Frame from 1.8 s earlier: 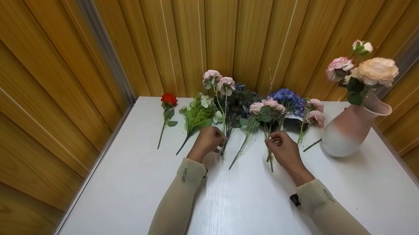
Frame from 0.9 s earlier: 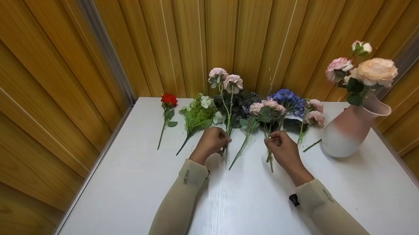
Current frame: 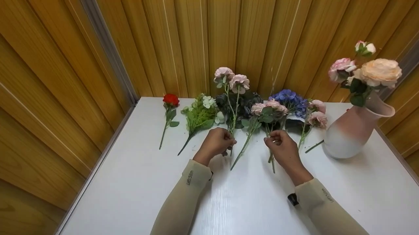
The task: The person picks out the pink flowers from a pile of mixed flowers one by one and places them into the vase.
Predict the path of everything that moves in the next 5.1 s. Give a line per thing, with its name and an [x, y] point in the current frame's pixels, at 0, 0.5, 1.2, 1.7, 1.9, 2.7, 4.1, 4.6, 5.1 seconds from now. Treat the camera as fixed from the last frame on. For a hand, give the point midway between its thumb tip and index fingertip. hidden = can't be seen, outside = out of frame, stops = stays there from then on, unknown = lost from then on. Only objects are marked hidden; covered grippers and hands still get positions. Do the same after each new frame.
light pink peony stem: [232, 96] [239, 96] [250, 98] [262, 101] [263, 101] [273, 105] [283, 105] [313, 86] [345, 69]
left hand: [239, 146] [242, 147] [248, 151] [254, 156] [256, 157] [258, 160] stops
right hand: [270, 139] [270, 138] [268, 137] [268, 134] [268, 132] [272, 127] [279, 126] [305, 112] [332, 100]

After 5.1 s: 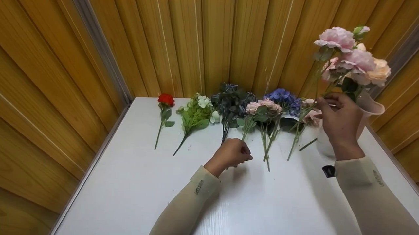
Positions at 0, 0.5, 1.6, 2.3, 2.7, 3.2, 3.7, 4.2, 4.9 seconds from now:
light pink peony stem: [337, 69] [357, 60] [375, 48] [382, 35] [371, 49] [382, 50] [370, 67] [375, 73] [372, 82]
right hand: [324, 99] [340, 93] [384, 73] [390, 64] [387, 67] [386, 81] [375, 94] [373, 100] [373, 104]

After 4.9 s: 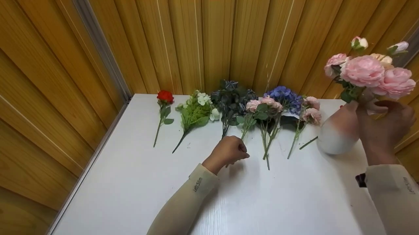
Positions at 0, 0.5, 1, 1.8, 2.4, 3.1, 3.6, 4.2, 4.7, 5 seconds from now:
peach-pink peony stem: [257, 115] [257, 115] [257, 115] [257, 115] [257, 112] [262, 107] [266, 107] [275, 109] stops
left hand: [251, 158] [245, 151] [239, 149] [235, 155] [238, 155] [243, 154] [246, 156] [249, 158] stops
right hand: [375, 103] [328, 131] [283, 137] [271, 131] [271, 130] [271, 129] [273, 127] [274, 123] stops

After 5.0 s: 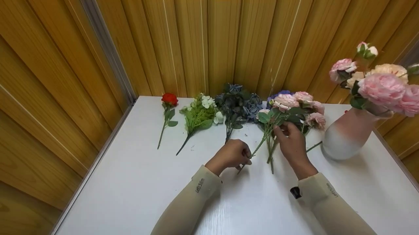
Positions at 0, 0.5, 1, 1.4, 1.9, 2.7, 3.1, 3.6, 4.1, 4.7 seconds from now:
peach-pink peony stem: [282, 115] [282, 114] [282, 114] [283, 114] [288, 111] [299, 98] [301, 90] [309, 81] [312, 77] [320, 74]
right hand: [280, 126] [278, 127] [277, 128] [278, 128] [281, 125] [291, 115] [295, 109] [311, 95] [321, 82] [329, 85]

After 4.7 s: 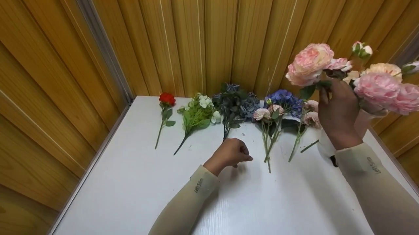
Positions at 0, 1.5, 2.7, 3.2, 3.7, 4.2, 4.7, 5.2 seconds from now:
peach-pink peony stem: [316, 73] [304, 70] [316, 65] [334, 66] [348, 70] [355, 73] stops
right hand: [325, 84] [319, 80] [334, 75] [349, 80] [359, 87] [365, 93] [352, 104] [313, 122]

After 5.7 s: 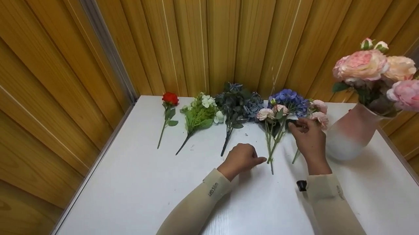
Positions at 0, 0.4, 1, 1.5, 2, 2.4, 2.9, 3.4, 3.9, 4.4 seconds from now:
pale pink peony stem with bud: [272, 122] [272, 122] [272, 122] [272, 122] [272, 119] [270, 120] [271, 115] [272, 106] [279, 100] [284, 98]
left hand: [264, 165] [267, 161] [272, 162] [269, 160] [264, 158] [264, 156] [263, 155] [262, 153] stops
right hand: [298, 121] [297, 122] [298, 122] [298, 122] [297, 123] [296, 123] [295, 123] [292, 123] [290, 120] [287, 117]

